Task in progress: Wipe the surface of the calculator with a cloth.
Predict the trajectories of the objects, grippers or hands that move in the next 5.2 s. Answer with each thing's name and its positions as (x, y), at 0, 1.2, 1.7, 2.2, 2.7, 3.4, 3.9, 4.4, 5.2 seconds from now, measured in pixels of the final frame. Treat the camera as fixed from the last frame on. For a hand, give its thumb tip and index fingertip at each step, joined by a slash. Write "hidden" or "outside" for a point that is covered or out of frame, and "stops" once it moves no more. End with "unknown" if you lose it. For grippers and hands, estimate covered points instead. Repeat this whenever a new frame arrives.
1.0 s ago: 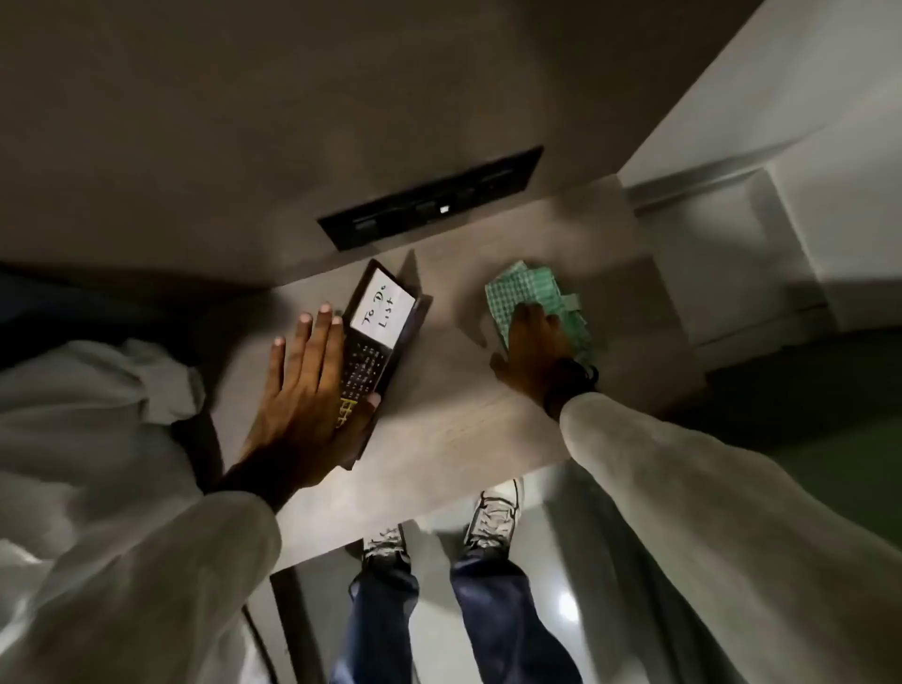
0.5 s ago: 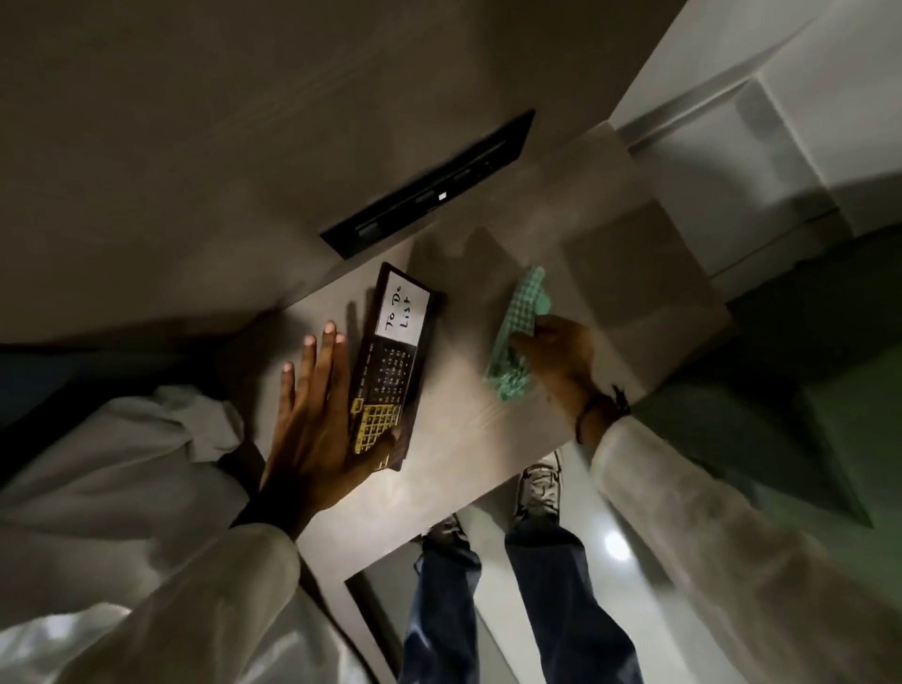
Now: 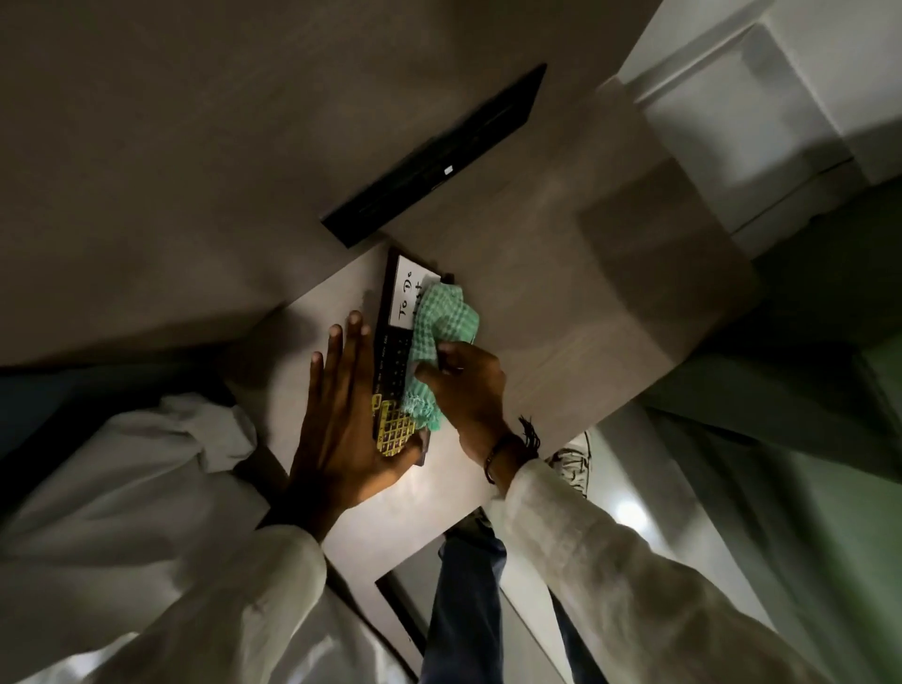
green checkered cloth: (437, 346) (422, 337) (438, 340) (434, 351) (422, 346) (437, 341) (421, 330) (424, 331) (428, 339)
right hand: (419, 368)/(429, 374) (412, 359)/(413, 352) (428, 360)/(435, 362) (420, 368)/(427, 379) (412, 369)/(421, 387) (432, 361)/(430, 377) (417, 349)/(414, 357) (414, 346)/(420, 352) (414, 355)/(423, 360)

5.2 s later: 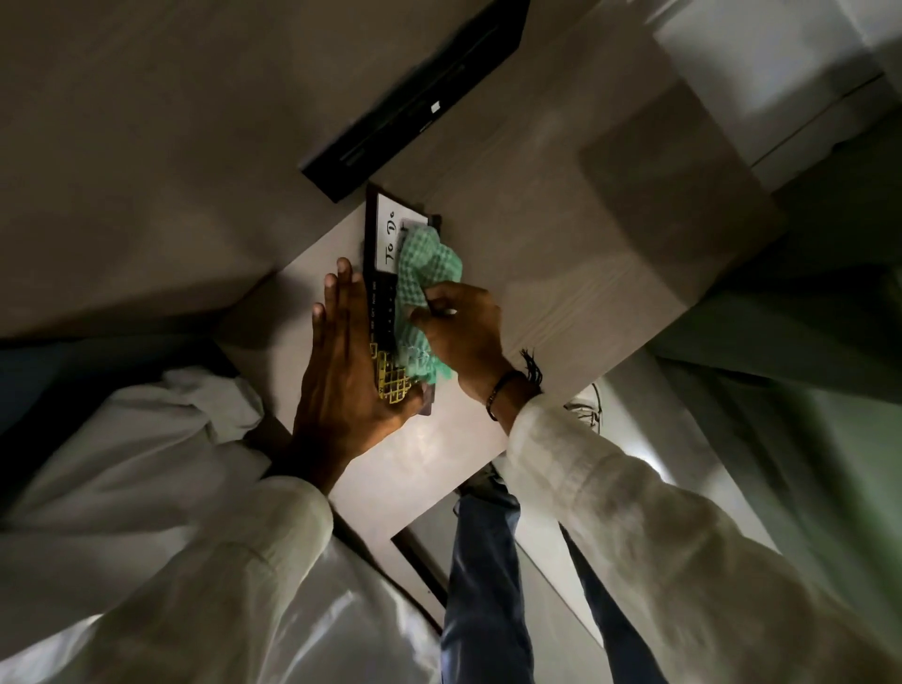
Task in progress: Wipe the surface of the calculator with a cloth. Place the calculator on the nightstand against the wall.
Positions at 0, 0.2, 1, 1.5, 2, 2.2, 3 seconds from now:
dark calculator-like desk calendar with To Do List panel: (397, 302) (397, 302) (407, 302) (406, 303) (399, 309) (405, 320) (389, 301)
green checkered cloth: (426, 293) (435, 299) (504, 216) (573, 176) (566, 182) stops
left hand: (430, 378)/(358, 282) (428, 380)/(354, 282) (441, 373)/(356, 278) (434, 378)/(345, 283) (337, 395)/(392, 386) (295, 385)/(353, 382) (226, 322)/(278, 335)
right hand: (413, 313)/(423, 317) (421, 316)/(431, 321) (523, 226)/(528, 228) (546, 210)/(551, 201) (353, 178)/(393, 239) (406, 185)/(436, 249) (450, 178)/(460, 225)

